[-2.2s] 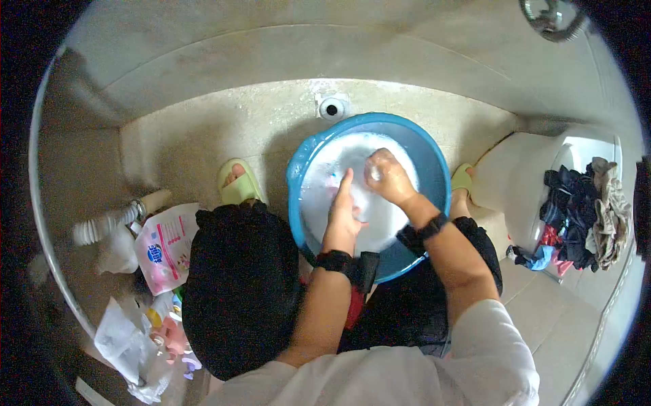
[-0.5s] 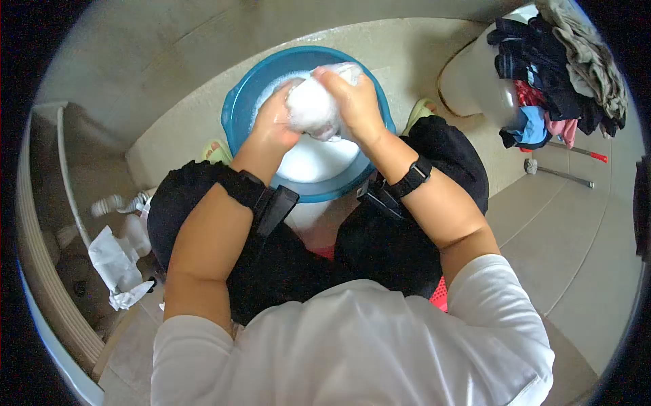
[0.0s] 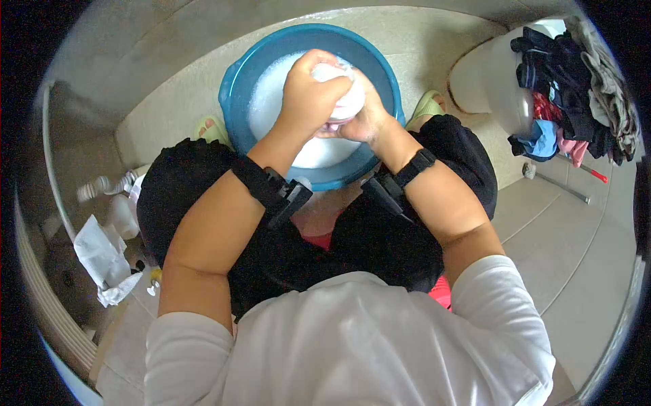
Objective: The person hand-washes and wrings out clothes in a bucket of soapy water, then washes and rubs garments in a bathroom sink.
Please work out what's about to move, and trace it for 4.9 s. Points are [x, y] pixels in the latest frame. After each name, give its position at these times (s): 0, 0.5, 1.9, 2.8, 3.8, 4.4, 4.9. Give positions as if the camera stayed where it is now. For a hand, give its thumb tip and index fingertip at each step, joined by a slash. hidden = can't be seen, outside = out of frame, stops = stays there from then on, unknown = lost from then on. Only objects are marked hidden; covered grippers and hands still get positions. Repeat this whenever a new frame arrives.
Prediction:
white and pink garment bundle: [341, 95] [331, 85] [340, 129] [334, 115] [334, 118] [370, 112] [420, 206]
left hand: [341, 78]/[336, 65] [316, 60]/[325, 61] [343, 128]/[338, 109] [185, 126]/[154, 97] [158, 156]/[143, 132] [219, 70]/[206, 33] [298, 146]/[286, 106]
right hand: [342, 67]/[315, 77] [342, 58]/[345, 58] [327, 106]/[318, 109] [343, 79]/[337, 79] [336, 83]/[335, 85] [380, 74]/[379, 71] [416, 183]/[426, 166]

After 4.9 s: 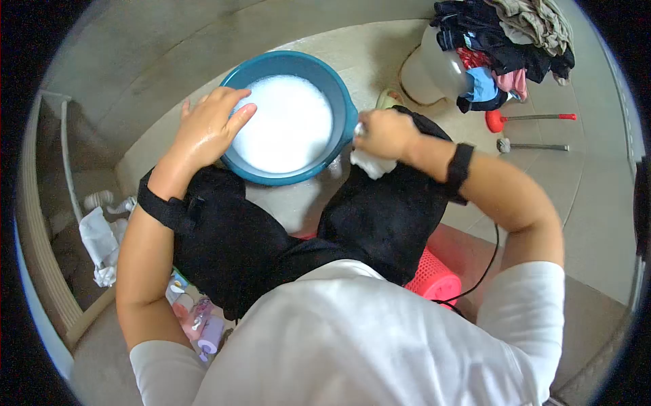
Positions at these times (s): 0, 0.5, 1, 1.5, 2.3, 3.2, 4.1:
white and pink garment bundle: [371, 159] [325, 166] [309, 111] [294, 109] [248, 80] [186, 97] [290, 127]
left hand: [251, 106]/[244, 91] [260, 118]/[253, 114] [305, 141]/[292, 82] [298, 128]/[296, 112] [255, 93]/[263, 72] [114, 97]/[192, 25] [295, 123]/[301, 112]
right hand: [359, 138]/[367, 126] [330, 164]/[330, 157] [314, 83]/[315, 85] [297, 68]/[295, 80] [302, 131]/[303, 114] [309, 135]/[314, 125] [276, 99]/[281, 88]

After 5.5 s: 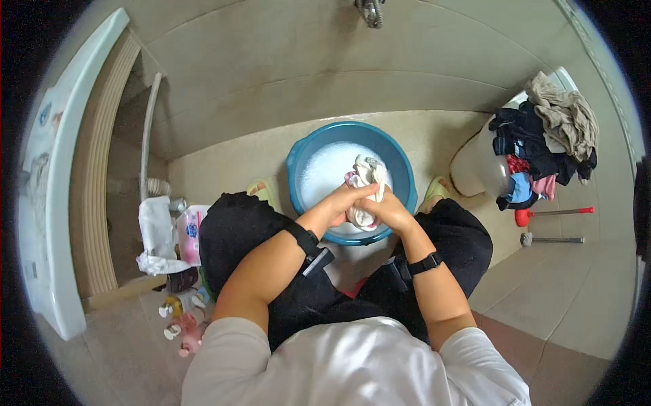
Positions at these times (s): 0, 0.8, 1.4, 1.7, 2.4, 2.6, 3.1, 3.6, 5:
white and pink garment bundle: [366, 190] [345, 176] [349, 187] [370, 204] [430, 184] [429, 175] [426, 182] [406, 177] [417, 198]
left hand: [374, 179]/[379, 178] [343, 164]/[355, 166] [345, 171]/[363, 172] [349, 186]/[372, 199] [373, 189]/[372, 171] [414, 180]/[399, 152] [387, 160]/[391, 139] [367, 152]/[371, 143] [411, 205]/[406, 168]
right hand: [357, 201]/[356, 184] [386, 192]/[389, 187] [368, 204]/[383, 183] [362, 209]/[355, 193] [431, 191]/[419, 165] [432, 184]/[421, 164] [463, 172]/[455, 160] [404, 198]/[404, 168] [428, 191]/[418, 170]

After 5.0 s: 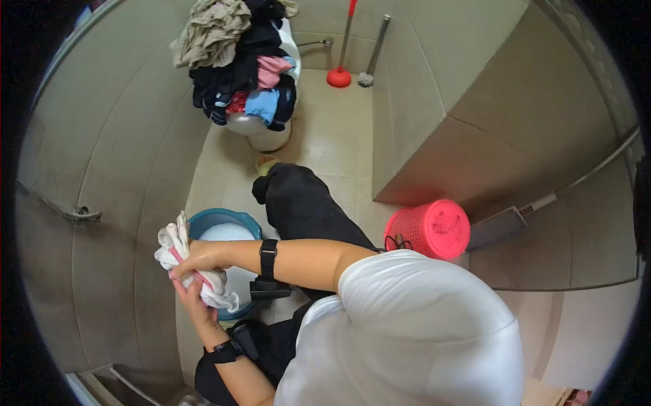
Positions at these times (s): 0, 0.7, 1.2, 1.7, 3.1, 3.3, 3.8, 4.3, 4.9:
white and pink garment bundle: [193, 266] [200, 286] [195, 277] [190, 252] [182, 141] [176, 101] outside [228, 8] [228, 6]
left hand: [195, 274]/[178, 260] [206, 279]/[185, 265] [184, 293]/[169, 281] [207, 298]/[166, 280] [142, 133]/[135, 125] [122, 97]/[121, 92] [160, 22]/[157, 37] [169, 17]/[170, 29] [159, 52]/[164, 63]
right hand: [176, 272]/[172, 261] [172, 297]/[165, 267] [172, 277]/[167, 265] [188, 296]/[179, 288] [143, 144]/[148, 137] [129, 96]/[136, 93] outside outside outside

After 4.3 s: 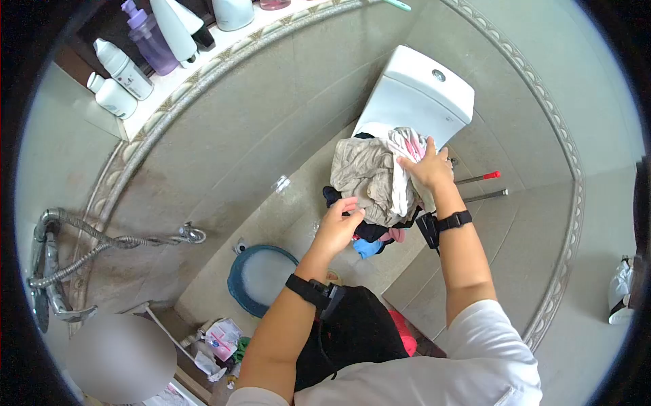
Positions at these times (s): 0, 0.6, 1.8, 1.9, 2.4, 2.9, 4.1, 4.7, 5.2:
left hand: [362, 209]/[354, 198] [335, 232]/[331, 227] [235, 330]/[238, 326] [231, 343]/[234, 338] [234, 382]/[237, 377] [237, 405]/[240, 398] outside outside [148, 402]/[143, 394]
right hand: [401, 160]/[435, 137] [396, 164]/[425, 134] [381, 179]/[407, 148] [361, 193]/[381, 163] [278, 255]/[274, 232] [222, 319]/[210, 302] [137, 394]/[137, 390] [127, 399]/[131, 401] outside

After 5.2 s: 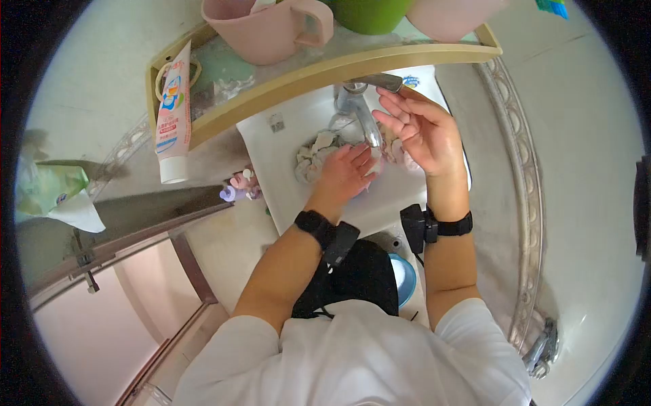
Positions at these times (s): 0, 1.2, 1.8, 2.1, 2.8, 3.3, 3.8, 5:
blue toy water gun: hidden [326, 165] [326, 165] [326, 165] [325, 160] [363, 163] [281, 158] [266, 154]
small cream cloth: [311, 164] [340, 185] [329, 198] [315, 193] [307, 199] [316, 205] stops
grey striped garment: [334, 144] [376, 169] [359, 159] stops
left hand: [348, 144]/[365, 144] [368, 216]/[365, 204] [349, 217]/[343, 205] [339, 222]/[336, 205] [333, 220]/[330, 204] [359, 157]/[345, 138] [278, 159]/[267, 149] [240, 147]/[231, 143]
right hand: [413, 99]/[399, 87] [403, 165]/[391, 146] [353, 186]/[354, 167] [335, 176]/[346, 155] [339, 166]/[356, 146] [395, 161]/[385, 151] [367, 163]/[362, 158] [367, 143]/[360, 140]

